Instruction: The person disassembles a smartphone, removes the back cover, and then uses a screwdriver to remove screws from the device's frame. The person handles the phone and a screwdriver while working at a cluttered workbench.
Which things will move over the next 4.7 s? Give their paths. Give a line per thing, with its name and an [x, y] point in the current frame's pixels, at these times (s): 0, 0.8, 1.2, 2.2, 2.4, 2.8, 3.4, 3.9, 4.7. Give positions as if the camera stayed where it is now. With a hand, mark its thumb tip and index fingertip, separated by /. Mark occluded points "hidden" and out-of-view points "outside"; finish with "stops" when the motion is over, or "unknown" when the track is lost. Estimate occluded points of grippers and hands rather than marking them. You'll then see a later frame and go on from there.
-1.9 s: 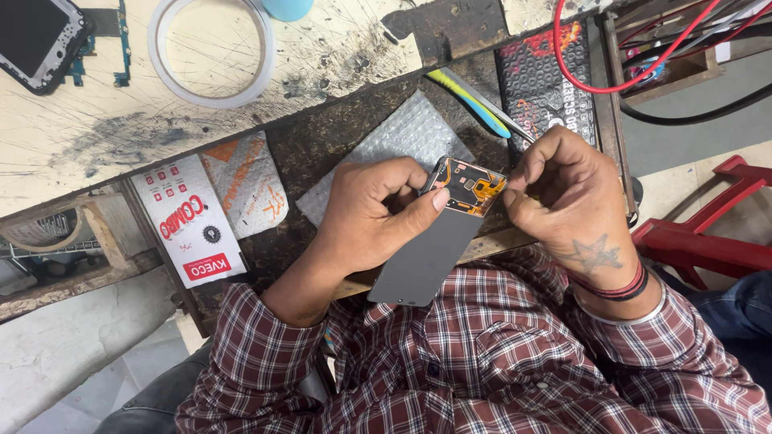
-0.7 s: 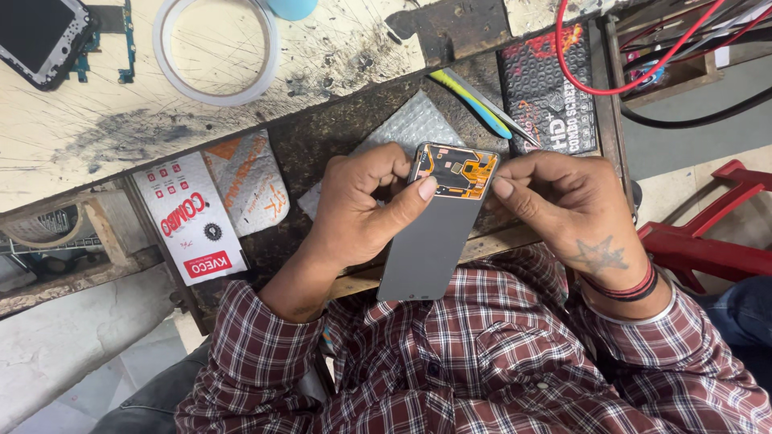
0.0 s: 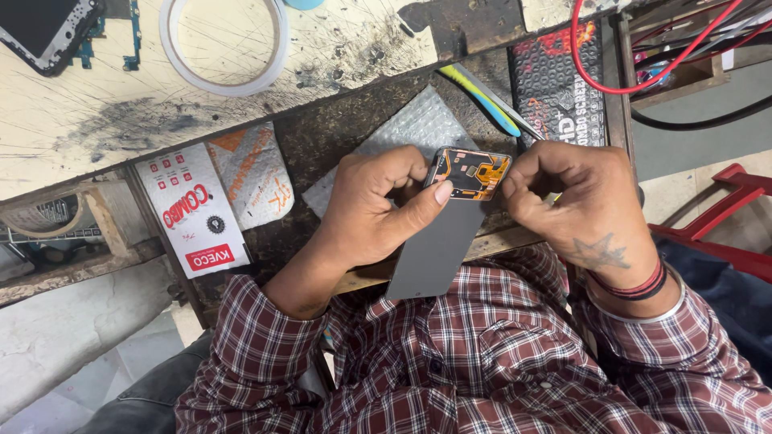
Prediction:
replacement phone display panel: [448, 224] [448, 224] [448, 224] [449, 226] [448, 226] [436, 213] [437, 231] [502, 100] [449, 108]
left hand: [447, 187]/[419, 198] [442, 180]/[420, 197] [443, 182]/[423, 197] [447, 179]/[435, 194] [446, 179]/[436, 193] [427, 161]/[416, 179] [434, 167]/[432, 182] [434, 168]/[445, 146] [443, 168]/[443, 150]
right hand: [509, 189]/[512, 190] [515, 193]/[517, 194] [517, 195]/[518, 195] [523, 205]/[527, 204] [526, 206]/[528, 204] [539, 198]/[537, 203] [505, 201]/[503, 188] [527, 176]/[548, 171] [502, 181]/[509, 171]

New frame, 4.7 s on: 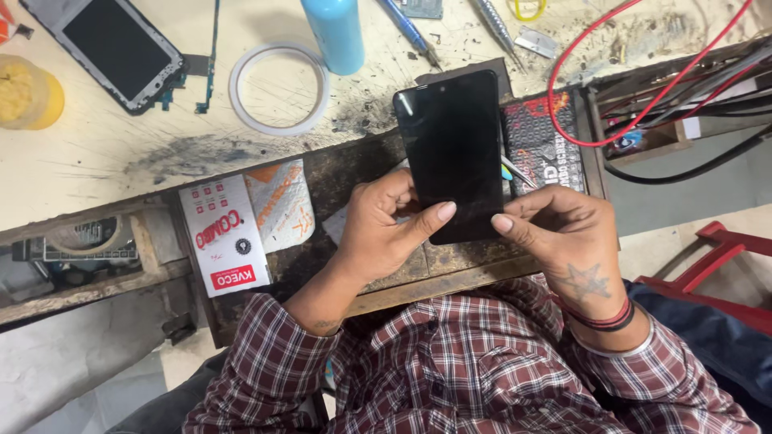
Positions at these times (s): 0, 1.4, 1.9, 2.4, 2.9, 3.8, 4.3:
replacement phone display panel: [454, 157] [466, 167] [470, 141] [512, 114] [503, 122] outside hidden
left hand: [449, 206]/[449, 191] [454, 214]/[451, 205] [444, 179]/[448, 162] [154, 100]/[164, 59] [353, 229]/[418, 182] [386, 243]/[386, 221] [327, 239]/[328, 238]
right hand: [500, 221]/[506, 213] [506, 228]/[506, 230] [496, 191]/[509, 190] [546, 154]/[539, 150] [556, 154]/[547, 154] outside [532, 161]/[550, 151]

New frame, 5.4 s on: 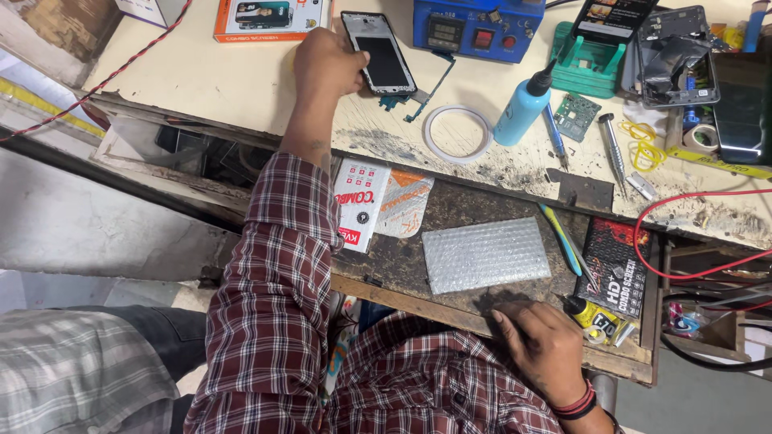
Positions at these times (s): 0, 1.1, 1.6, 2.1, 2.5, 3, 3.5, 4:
white phone frame with black centre: [379, 53] [362, 128] [485, 235] [507, 273] [481, 312] [485, 252] [451, 232] [449, 236]
left hand: [378, 45]/[358, 46] [338, 154]/[353, 129] [453, 252]/[455, 224] [475, 273]/[478, 261] [474, 302]/[471, 291] [446, 267]/[492, 222] [445, 223]/[486, 223] [448, 229]/[483, 228]
right hand: [498, 314]/[505, 308] [509, 305]/[514, 300] [529, 293]/[517, 270] [510, 313]/[506, 296] [528, 308]/[530, 279] [526, 283]/[529, 265] outside outside

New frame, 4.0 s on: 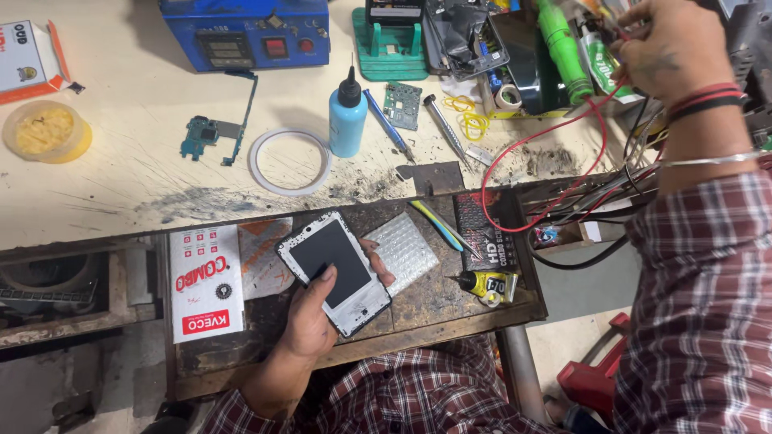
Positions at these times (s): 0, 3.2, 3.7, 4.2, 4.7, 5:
green electric screwdriver with red cord: [563, 51] [563, 51] [563, 51] [563, 51] [563, 51] [555, 36]

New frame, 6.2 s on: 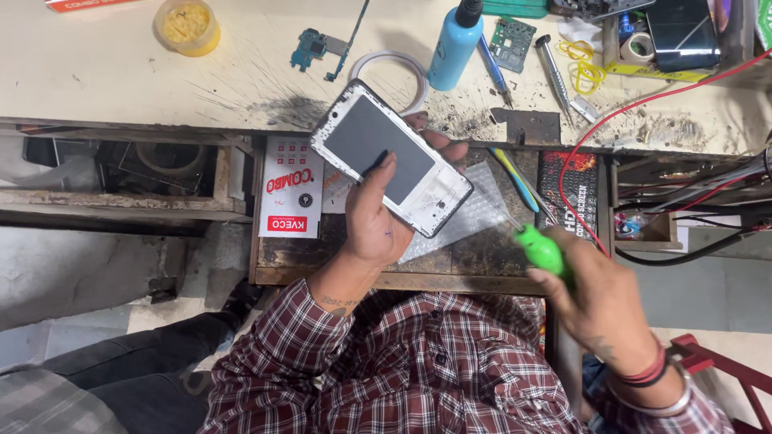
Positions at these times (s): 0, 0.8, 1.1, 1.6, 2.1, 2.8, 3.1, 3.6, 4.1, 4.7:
white phone frame with black centre: [391, 158] [400, 169] [403, 174] [408, 187] [410, 201] [420, 219] [419, 222] [431, 240] [435, 241] [442, 246]
green electric screwdriver with red cord: [545, 253] [531, 250] [530, 250] [526, 251] [522, 252] [517, 253] [514, 254] [541, 256] [513, 266] [510, 264]
left hand: [389, 154]/[421, 120] [403, 174]/[436, 141] [408, 180]/[439, 145] [413, 193]/[442, 157] [418, 206]/[443, 166] [428, 228]/[448, 183] [428, 231]/[447, 188] [441, 249]/[458, 204] [445, 246]/[457, 202] [453, 252]/[464, 209]
right hand: [535, 271]/[551, 232] [517, 249]/[532, 238] [515, 250]/[531, 236] [511, 251]/[527, 236] [507, 254]/[523, 238] [502, 256]/[516, 237] [500, 257]/[515, 238] [523, 255]/[537, 237] [498, 271]/[512, 248] [496, 266]/[510, 245]

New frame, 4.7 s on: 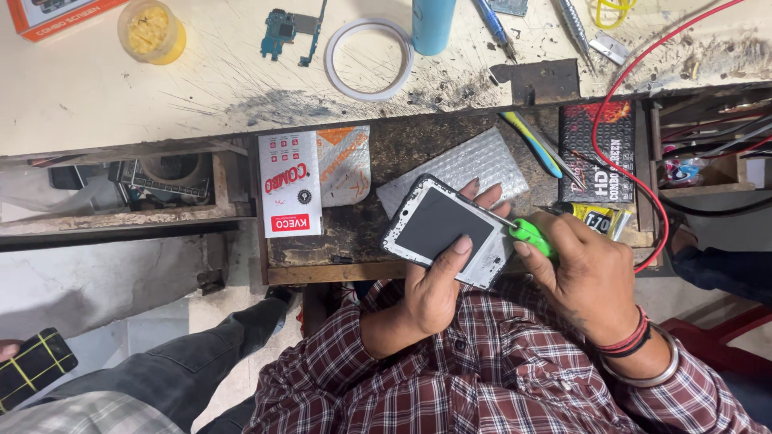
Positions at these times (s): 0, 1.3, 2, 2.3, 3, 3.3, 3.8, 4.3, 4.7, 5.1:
white phone frame with black centre: [450, 231] [465, 243] [452, 259] [452, 263] [452, 264] [453, 263] [456, 264] [455, 266] [459, 269] [462, 280]
green electric screwdriver with red cord: [534, 239] [534, 230] [556, 227] [561, 226] [568, 225] [570, 226] [572, 227] [579, 225] [575, 227] [566, 225]
left hand: [462, 238]/[471, 187] [476, 249]/[489, 209] [465, 263]/[490, 228] [461, 265]/[492, 235] [449, 265]/[489, 246] [450, 260]/[490, 247] [453, 259]/[490, 253] [454, 263]/[491, 256] [459, 265]/[493, 263] [462, 274]/[494, 271]
right hand: [516, 245]/[530, 220] [519, 237]/[532, 215] [540, 236]/[557, 210] [545, 236]/[564, 210] [551, 234]/[571, 208] [552, 237]/[572, 211] [555, 238]/[576, 211] [563, 235]/[581, 208] [560, 237]/[579, 212] [553, 235]/[571, 212]

